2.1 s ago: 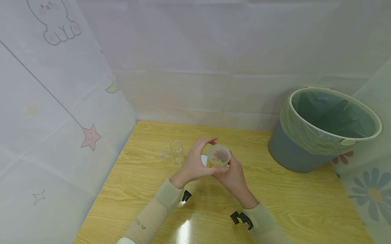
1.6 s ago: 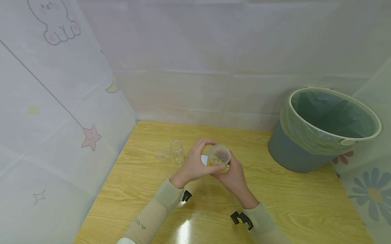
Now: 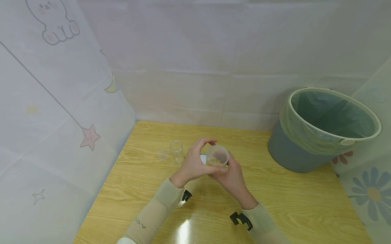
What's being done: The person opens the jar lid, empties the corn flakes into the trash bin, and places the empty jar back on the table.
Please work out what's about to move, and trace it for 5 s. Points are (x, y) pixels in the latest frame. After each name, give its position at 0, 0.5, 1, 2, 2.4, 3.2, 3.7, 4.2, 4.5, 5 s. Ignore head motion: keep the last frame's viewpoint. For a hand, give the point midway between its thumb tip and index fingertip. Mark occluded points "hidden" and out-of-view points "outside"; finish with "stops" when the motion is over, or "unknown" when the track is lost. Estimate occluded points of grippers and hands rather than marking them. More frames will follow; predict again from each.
translucent round jar lid: (218, 156) (218, 156) (218, 156) (218, 156) (219, 156) (218, 157) (218, 156) (216, 155) (214, 151) (212, 148)
left hand: (225, 157) (225, 156) (224, 158) (225, 159) (226, 156) (225, 159) (226, 158) (224, 158) (221, 152) (218, 148)

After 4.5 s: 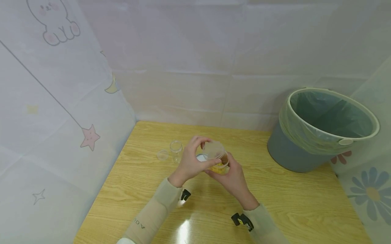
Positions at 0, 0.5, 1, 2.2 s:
clear plastic corn flake jar: (218, 163) (222, 162) (228, 160) (278, 140)
right hand: (215, 162) (218, 163) (225, 161) (277, 142)

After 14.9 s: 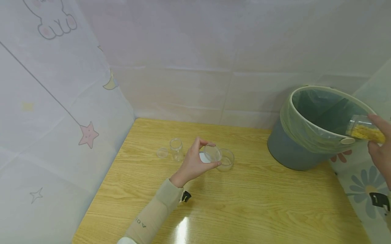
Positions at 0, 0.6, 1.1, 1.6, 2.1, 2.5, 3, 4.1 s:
clear plastic corn flake jar: (366, 129) (366, 129) (365, 129) (364, 128) (363, 128) (363, 127) (361, 127) (358, 126)

